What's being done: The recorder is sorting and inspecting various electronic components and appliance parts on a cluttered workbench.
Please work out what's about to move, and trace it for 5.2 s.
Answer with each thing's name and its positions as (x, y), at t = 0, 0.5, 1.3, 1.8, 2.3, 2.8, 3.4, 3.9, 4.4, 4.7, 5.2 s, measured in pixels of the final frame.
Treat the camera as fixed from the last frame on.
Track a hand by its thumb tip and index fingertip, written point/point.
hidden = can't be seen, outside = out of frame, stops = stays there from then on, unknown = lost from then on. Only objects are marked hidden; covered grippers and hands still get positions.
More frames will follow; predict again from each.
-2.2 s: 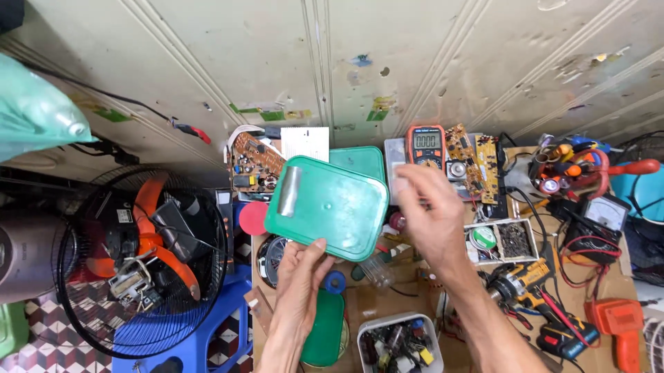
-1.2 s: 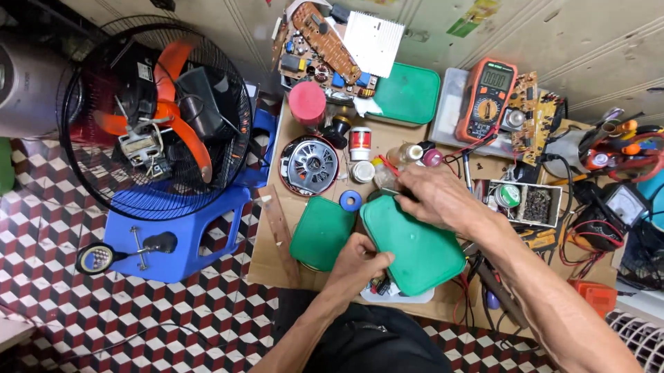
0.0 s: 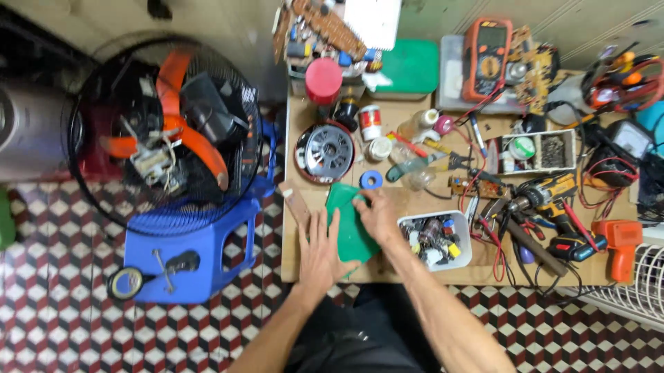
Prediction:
green plastic container lid: (351, 223) (358, 227) (367, 236) (362, 239) (309, 204) (382, 176) stops
white tub of components with copper coil: (351, 227) (360, 231) (369, 241) (364, 245) (350, 249) (357, 250) (360, 250) (348, 253) (338, 251) (342, 246) (354, 242)
left hand: (358, 264)/(334, 209) (365, 267)/(350, 204) (372, 265)/(367, 212) (376, 268)/(356, 217) (298, 196)/(325, 192) (341, 221)/(341, 217) (364, 246)/(362, 233) (346, 236)/(345, 234) (304, 258)/(305, 243) (306, 248)/(311, 246) (329, 270)/(338, 266)
right hand: (355, 202)/(359, 193) (363, 201)/(370, 195) (384, 225)/(385, 217) (391, 219)/(384, 224) (398, 255)/(395, 239) (386, 262)/(383, 252) (377, 271)/(377, 250) (377, 257)/(376, 244) (360, 250)/(359, 233) (368, 265)/(364, 255) (351, 276)/(370, 254)

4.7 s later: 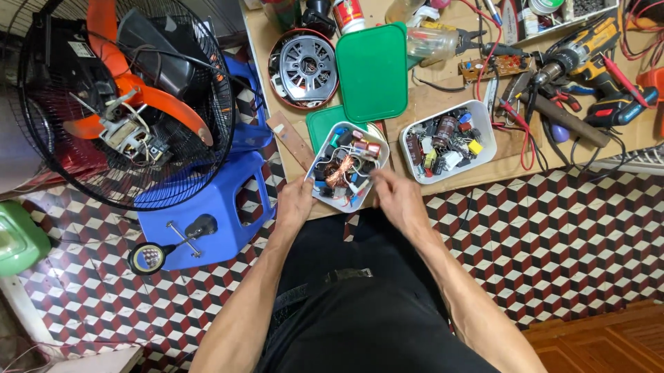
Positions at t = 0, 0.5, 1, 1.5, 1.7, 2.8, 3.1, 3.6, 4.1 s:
white tub of components with copper coil: (348, 167) (360, 160) (363, 161) (364, 162) (367, 162) (362, 161) stops
small red capacitor: hidden hidden hidden hidden hidden (478, 115) (529, 95) (552, 99) (551, 92)
left hand: (311, 179)/(316, 177) (342, 196)/(350, 190) (345, 197)/(350, 194) (345, 197)/(350, 192) (348, 197)/(354, 191) (478, 130)/(467, 107) (538, 111)/(519, 83) (563, 114)/(540, 91) (560, 106)/(536, 84)
right hand: (380, 178)/(374, 169) (365, 195)/(380, 167) (390, 180)/(392, 165) (396, 177)/(395, 176) (397, 176)/(395, 175) (506, 113)/(485, 122) (554, 86)/(533, 98) (578, 86)/(553, 96) (576, 79)/(552, 91)

